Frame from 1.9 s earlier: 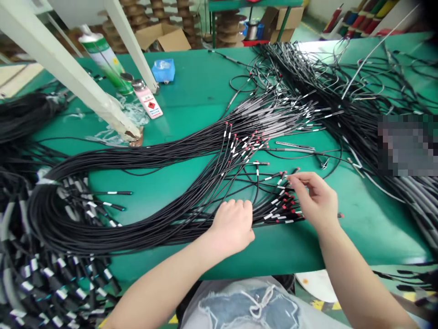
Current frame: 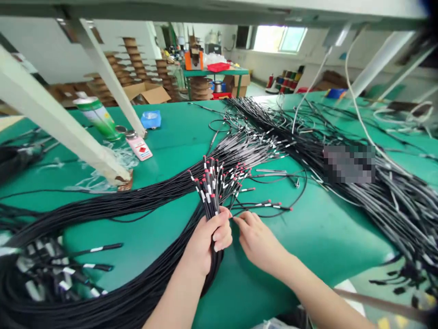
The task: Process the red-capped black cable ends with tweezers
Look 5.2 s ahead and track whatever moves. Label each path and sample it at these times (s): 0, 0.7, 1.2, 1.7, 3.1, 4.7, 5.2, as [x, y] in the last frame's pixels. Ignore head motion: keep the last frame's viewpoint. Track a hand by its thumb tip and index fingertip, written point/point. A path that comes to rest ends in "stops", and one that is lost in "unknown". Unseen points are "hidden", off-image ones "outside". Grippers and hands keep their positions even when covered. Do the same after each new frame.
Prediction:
bundle of red-capped black cables: [211, 205] [224, 207] [220, 207] [222, 207] [222, 206] [223, 209] [225, 208]
metal nail clipper: [297, 182] [297, 182] [297, 182] [297, 182] [297, 182] [410, 158] hidden
metal tweezers: [272, 172] [272, 172] [268, 173] [304, 138] [300, 151] stops
right hand: [247, 230]/[236, 223] [266, 177]/[268, 176] [275, 168]/[278, 168] [300, 148]/[298, 149] [304, 168]/[308, 171] [389, 155]/[394, 158] unknown

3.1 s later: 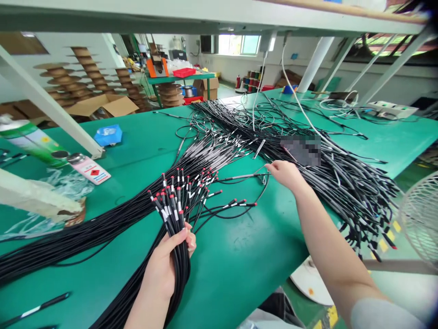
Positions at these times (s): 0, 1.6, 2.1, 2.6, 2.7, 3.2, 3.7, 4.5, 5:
metal nail clipper: [265, 178] [338, 146] hidden hidden hidden [204, 203] [216, 206] [212, 223] [214, 224]
left hand: [189, 230]/[186, 226] [196, 232]/[190, 228] [196, 228]/[191, 235] [193, 230]/[192, 229] [191, 228]/[191, 226] [198, 232]/[193, 230] [194, 232]/[195, 227] [192, 229]/[192, 227] [193, 231]/[190, 227]
right hand: [263, 165]/[268, 167] [324, 145]/[329, 146] unknown

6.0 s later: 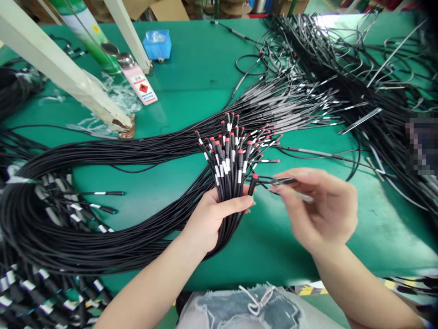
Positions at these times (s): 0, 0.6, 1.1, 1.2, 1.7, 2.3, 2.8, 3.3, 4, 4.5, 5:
bundle of red-capped black cables: [230, 187] [224, 178] [229, 192] [231, 195] [233, 195] [234, 200] [240, 205] [229, 193] [232, 194] [233, 195] [234, 197]
metal nail clipper: [286, 184] hidden hidden hidden hidden hidden [285, 192] [295, 199] [292, 193] [276, 205] [278, 203]
left hand: [257, 198]/[250, 191] [245, 182]/[251, 193] [251, 201]/[259, 208] [258, 211]/[258, 211] [264, 209]/[257, 204] [266, 218]/[265, 214] [275, 224]/[269, 217] [259, 201]/[254, 205] [262, 203]/[258, 199] [262, 205]/[258, 201] [267, 207]/[261, 202]
right hand: [277, 190]/[281, 181] [255, 196]/[272, 180] [243, 161]/[244, 158] [249, 177]/[252, 174] [251, 195]/[263, 191] [250, 170]/[250, 174] [271, 209]/[273, 218] [268, 203]/[271, 216] [283, 204]/[310, 173] [270, 216]/[294, 201] [273, 214]/[294, 202]

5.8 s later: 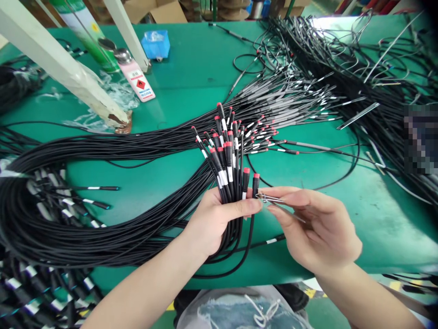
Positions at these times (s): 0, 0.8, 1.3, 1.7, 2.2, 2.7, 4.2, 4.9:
bundle of red-capped black cables: [231, 190] [240, 193] [244, 198] [242, 194] [235, 191] [235, 193] [233, 189] [238, 192]
metal nail clipper: [274, 200] [323, 181] [292, 185] [292, 185] [280, 196] [277, 200] [273, 195] [285, 182]
left hand: [267, 206]/[257, 191] [275, 207]/[269, 200] [280, 218]/[269, 212] [272, 207]/[267, 206] [269, 202]/[263, 203] [273, 208]/[263, 205] [265, 199]/[259, 195] [268, 202]/[266, 197]
right hand: [269, 212]/[282, 200] [343, 192]/[322, 216] [275, 186]/[274, 198] [286, 182]/[277, 171] [275, 214]/[302, 193] [276, 210]/[293, 197] [271, 210]/[291, 190] [276, 181]/[263, 179]

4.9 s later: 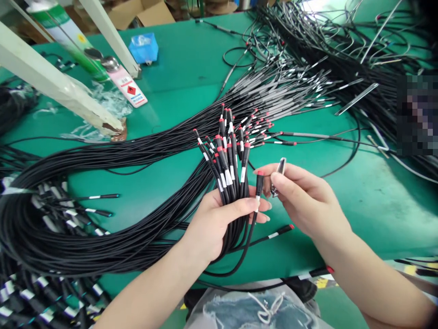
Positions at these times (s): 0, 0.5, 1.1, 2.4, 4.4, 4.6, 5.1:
bundle of red-capped black cables: [233, 189] [238, 193] [239, 195] [241, 195] [241, 200] [243, 204] [258, 208]
metal nail clipper: [279, 175] [282, 181] [280, 184] [285, 178] hidden [308, 152] [299, 88]
left hand: [263, 197]/[261, 192] [268, 204]/[268, 199] [268, 206]/[267, 198] [274, 208]/[271, 204] [279, 212]/[267, 210] [283, 219]/[275, 216] [311, 250]/[288, 236]
right hand: [270, 175]/[257, 174] [267, 180]/[261, 190] [266, 183]/[264, 199] [270, 180]/[269, 193] unknown

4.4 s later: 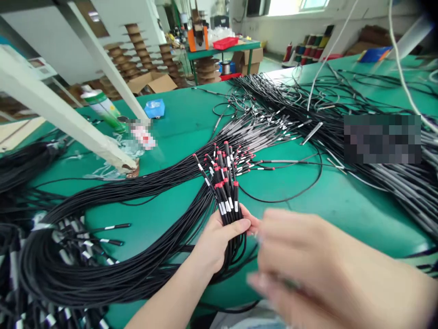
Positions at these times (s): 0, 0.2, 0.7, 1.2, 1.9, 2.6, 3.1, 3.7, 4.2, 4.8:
bundle of red-capped black cables: [231, 212] [232, 215] [241, 215] [248, 221] [237, 204] [216, 197] [215, 201] stops
metal nail clipper: hidden [262, 176] [243, 149] [260, 143] [256, 164] [253, 178] [250, 179] [250, 196] [251, 203] [250, 202]
left hand: [257, 218]/[249, 218] [256, 221]/[256, 222] [270, 235]/[265, 235] [292, 248]/[274, 250] [270, 217]/[254, 227] [240, 199]/[241, 207] [240, 202]/[241, 201] [240, 202]/[242, 204] [242, 205]/[241, 207] [243, 204]/[239, 204]

